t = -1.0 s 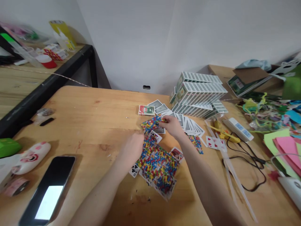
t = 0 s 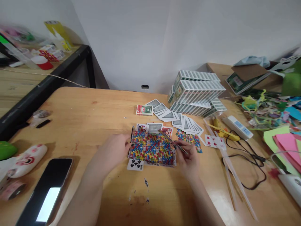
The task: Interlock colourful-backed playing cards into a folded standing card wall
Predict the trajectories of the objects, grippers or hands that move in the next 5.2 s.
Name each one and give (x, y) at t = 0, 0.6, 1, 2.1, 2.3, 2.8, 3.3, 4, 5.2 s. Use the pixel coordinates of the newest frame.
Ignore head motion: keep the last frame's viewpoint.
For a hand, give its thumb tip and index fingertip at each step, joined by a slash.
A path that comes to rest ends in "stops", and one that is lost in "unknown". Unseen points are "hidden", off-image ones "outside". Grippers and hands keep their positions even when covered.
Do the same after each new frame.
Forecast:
colourful interlocked playing-card structure: (151, 148) (152, 149) (153, 148) (146, 149) (145, 150) (142, 150) (142, 149) hidden (142, 149)
colourful-backed card panel: (173, 142) (175, 144) (175, 142) (189, 143) (182, 145) (176, 139) (180, 143) (179, 140) (178, 142)
left hand: (131, 144)/(133, 146) (133, 144)/(136, 134) (137, 138)/(142, 124) (162, 158)/(163, 145) (161, 157)/(161, 145) (167, 158)/(167, 142) (172, 162)/(168, 145) unknown
right hand: (177, 149)/(181, 151) (176, 150)/(183, 152) (178, 151)/(183, 150) (186, 145)/(187, 141) (180, 145)/(179, 144) (174, 139)/(172, 135) (180, 142)/(184, 126) (181, 140)/(182, 124) (180, 141)/(179, 125)

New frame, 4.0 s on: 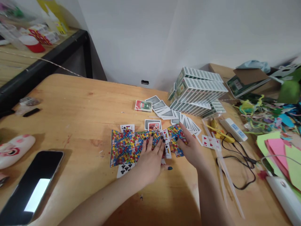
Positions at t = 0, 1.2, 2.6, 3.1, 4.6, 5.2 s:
right hand: (179, 139)/(181, 123) (178, 140)/(178, 124) (179, 140)/(180, 125) (179, 140)/(181, 125) (179, 139)/(182, 126) (180, 141)/(185, 128)

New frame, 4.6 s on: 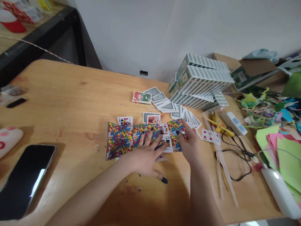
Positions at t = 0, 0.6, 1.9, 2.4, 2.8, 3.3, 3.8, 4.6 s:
right hand: (179, 133)/(182, 119) (180, 135)/(185, 122) (179, 134)/(183, 122) (179, 134)/(182, 122) (180, 136)/(185, 124) (181, 138)/(188, 126) (181, 138)/(186, 124) (179, 134)/(181, 121)

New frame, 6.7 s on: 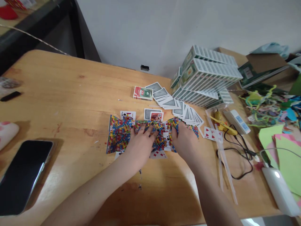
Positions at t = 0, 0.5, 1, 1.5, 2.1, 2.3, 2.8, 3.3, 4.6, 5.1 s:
left hand: (151, 146)/(158, 132) (152, 146)/(158, 133) (152, 145)/(160, 134) (152, 144)/(161, 137) (159, 143)/(163, 134) (160, 147)/(163, 134) stops
right hand: (174, 129)/(176, 130) (174, 129)/(176, 130) (172, 128)/(174, 127) (173, 127)/(174, 126) (173, 127)/(172, 124) stops

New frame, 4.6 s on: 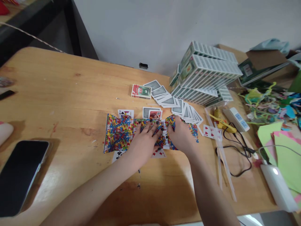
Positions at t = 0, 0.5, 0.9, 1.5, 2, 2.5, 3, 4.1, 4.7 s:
right hand: (171, 125)/(171, 123) (170, 127)/(170, 123) (169, 127)/(169, 123) (167, 126)/(172, 125) (169, 140)/(171, 146) (169, 143)/(169, 153) (174, 138)/(171, 148) (169, 127)/(170, 125) (168, 127)/(170, 125)

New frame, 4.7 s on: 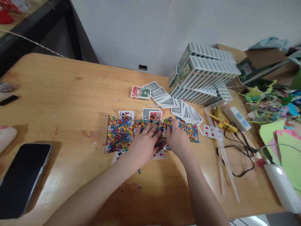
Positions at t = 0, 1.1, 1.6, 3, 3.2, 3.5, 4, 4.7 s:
colourful interlocked playing-card structure: (135, 134) (135, 134) (135, 134) (137, 118) (148, 112) (143, 115) (152, 128) (155, 124)
colourful-backed card panel: (169, 132) (168, 133) (168, 133) (165, 131) (162, 120) (146, 117) (153, 131) (156, 126)
left hand: (159, 147)/(163, 132) (159, 146)/(162, 132) (159, 146)/(161, 129) (157, 144)/(158, 146) (141, 124)/(143, 124) (110, 101)/(122, 110) (135, 118)/(140, 113) (148, 128)/(146, 108)
right hand: (168, 128)/(170, 126) (168, 129)/(170, 126) (167, 129)/(170, 126) (177, 139)/(178, 123) (181, 134)/(186, 111) (156, 136)/(175, 95) (173, 126)/(169, 112) (171, 120)/(168, 111)

